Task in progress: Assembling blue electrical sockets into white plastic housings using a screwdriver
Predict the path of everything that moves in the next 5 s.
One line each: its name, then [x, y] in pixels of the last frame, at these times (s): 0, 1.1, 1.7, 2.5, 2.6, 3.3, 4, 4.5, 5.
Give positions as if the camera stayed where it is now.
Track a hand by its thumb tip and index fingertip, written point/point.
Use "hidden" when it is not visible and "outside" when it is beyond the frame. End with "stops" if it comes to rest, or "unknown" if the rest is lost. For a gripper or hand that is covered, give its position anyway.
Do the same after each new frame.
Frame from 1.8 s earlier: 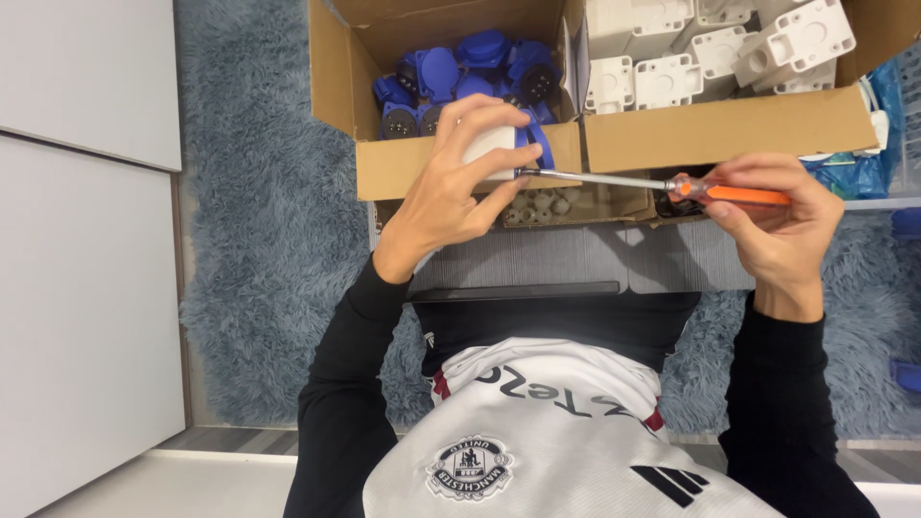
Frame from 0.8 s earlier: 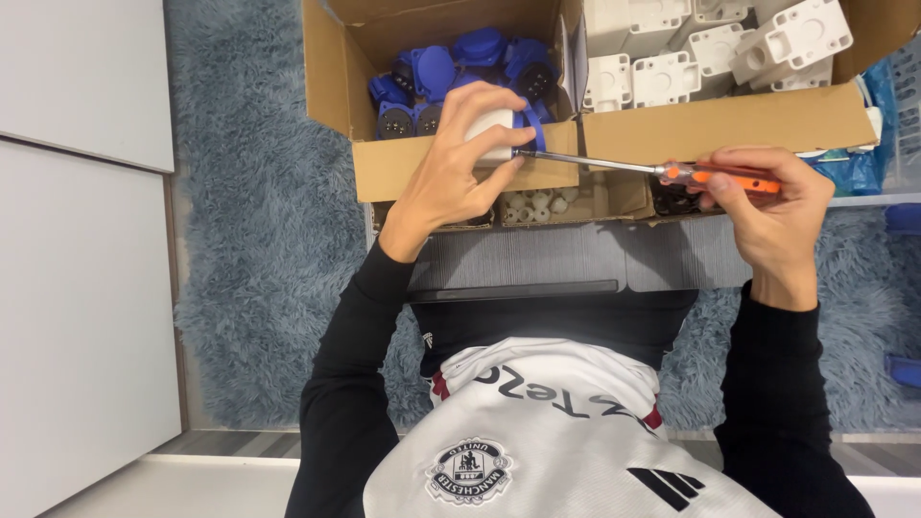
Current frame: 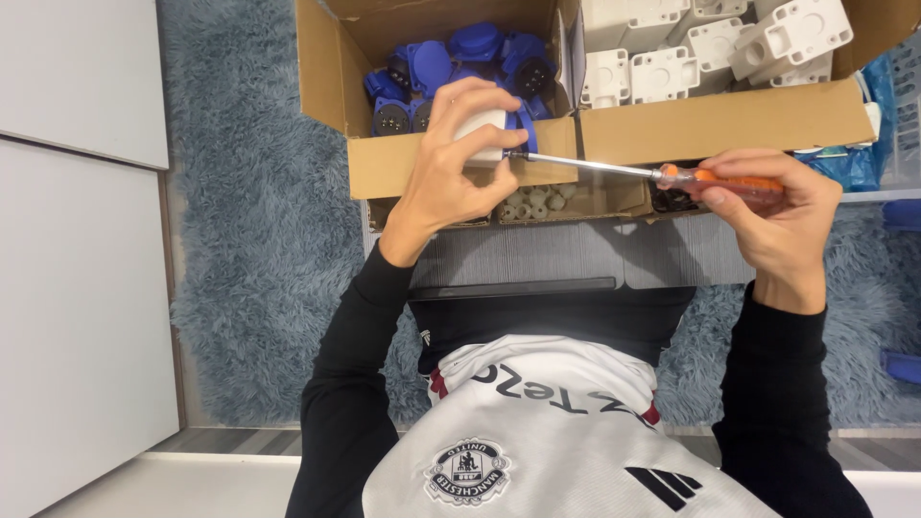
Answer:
orange-handled screwdriver: [653, 174] [623, 274] [620, 278] [618, 249] [612, 250] [585, 245] stops
blue socket with black terminal block: [522, 132] [486, 255] [496, 266] [489, 251] [488, 252] [487, 254] [510, 263] [510, 263] [540, 273]
white plastic housing: [481, 135] [451, 260] [477, 272] [471, 252] [468, 253] [466, 260] [513, 270] stops
left hand: [502, 157]/[521, 144] [485, 284]/[490, 274] [501, 276]/[497, 278] [498, 273]/[497, 271] [486, 271]/[484, 270] [477, 260]/[464, 259] [525, 293]/[522, 244] [524, 286]/[531, 252] [555, 307]/[553, 266]
right hand: [704, 190]/[718, 170] [676, 262]/[670, 249] [664, 282]/[669, 271] [656, 257]/[663, 246] [646, 258]/[654, 247] [616, 260]/[623, 247] [606, 254]/[605, 245] [603, 256]/[602, 247] [567, 263]/[554, 247]

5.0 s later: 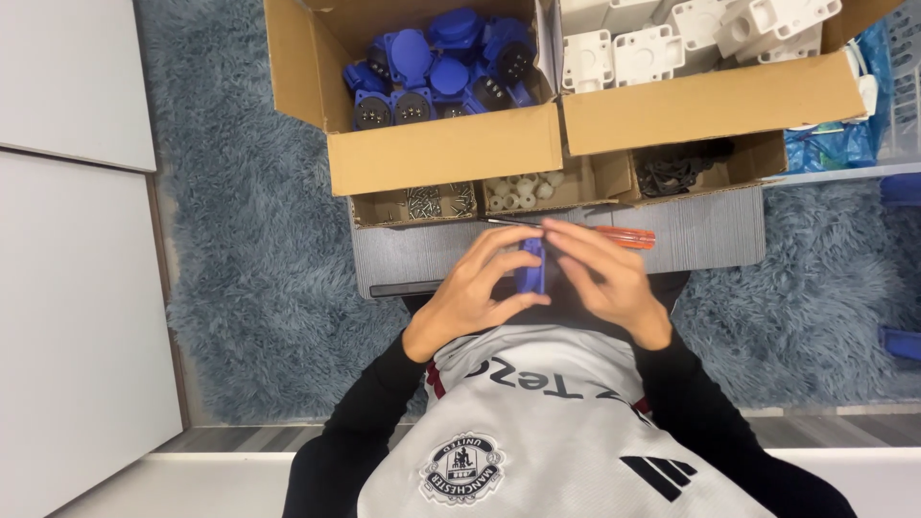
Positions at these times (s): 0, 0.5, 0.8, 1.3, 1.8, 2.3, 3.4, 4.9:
orange-handled screwdriver: [573, 230] [573, 230] [573, 230] [573, 230] [570, 235] [649, 250] [680, 95] [620, 131]
blue socket with black terminal block: [531, 266] [540, 263] [458, 227] [405, 200] [393, 149] [417, 111] [455, 108] [463, 100]
left hand: [547, 300]/[544, 259] [554, 296]/[548, 256] [498, 258]/[463, 224] [392, 233]/[387, 184] [345, 154]/[388, 126] [375, 104]/[423, 89] [441, 74]/[485, 80] [448, 63]/[489, 70]
right hand: [559, 255]/[544, 239] [565, 241]/[558, 239] [650, 213]/[644, 221] [730, 200]/[721, 190] [593, 248]/[563, 233] [660, 265]/[643, 247] [620, 111]/[571, 119] [606, 134]/[557, 127]

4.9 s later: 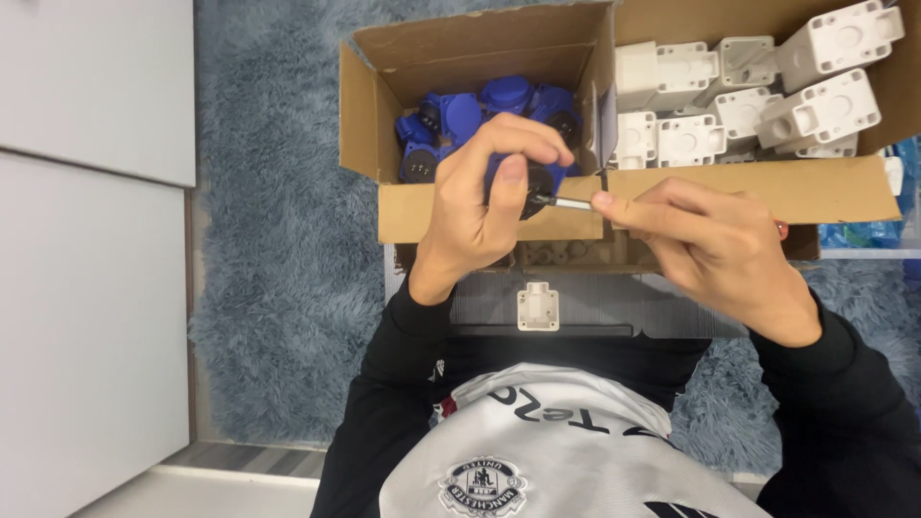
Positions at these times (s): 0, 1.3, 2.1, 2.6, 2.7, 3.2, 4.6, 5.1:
orange-handled screwdriver: [662, 214] [656, 209] [671, 193] [652, 211] [660, 204] [670, 194] [664, 208] [668, 281]
blue socket with black terminal block: [524, 184] [514, 172] [514, 174] [519, 176] [508, 171] [515, 178] [516, 174] [443, 140]
left hand: [516, 155]/[548, 157] [495, 145]/[531, 145] [489, 139]/[530, 147] [513, 149]/[539, 150] [499, 146]/[526, 148] [506, 148]/[534, 154] [498, 141]/[532, 153] [468, 166]/[443, 107]
right hand: [644, 208]/[600, 201] [657, 190]/[587, 193] [651, 175]/[588, 177] [616, 215]/[588, 186] [627, 205]/[598, 179] [639, 177]/[592, 179] [625, 197]/[580, 198] [646, 294]/[615, 270]

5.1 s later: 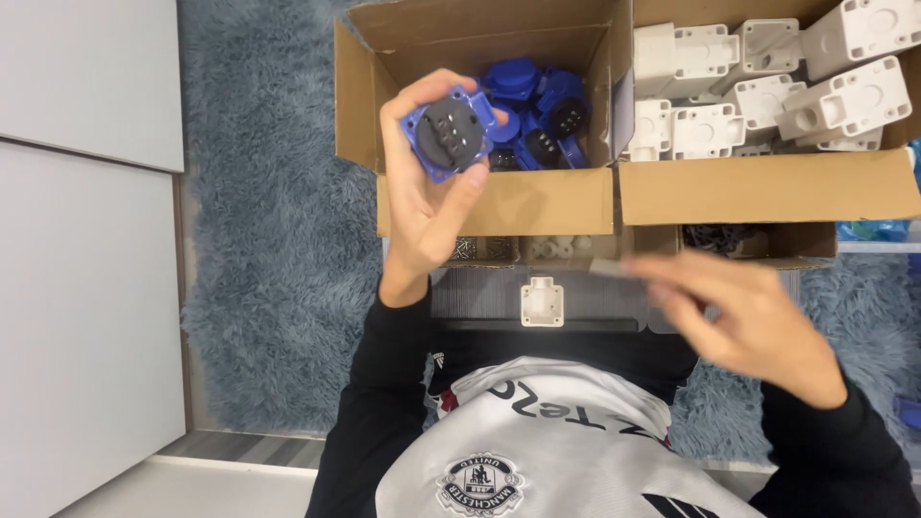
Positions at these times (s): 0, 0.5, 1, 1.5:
orange-handled screwdriver: [684, 283] [665, 300] [664, 287] [664, 287]
blue socket with black terminal block: [449, 132] [447, 147] [520, 170] [575, 214]
left hand: [476, 162]/[450, 96] [419, 149]/[454, 110] [493, 150]/[553, 124] [554, 203]/[592, 161]
right hand: [657, 294]/[625, 269] [663, 309]/[627, 289] [621, 314]/[623, 299] [569, 222]/[592, 189]

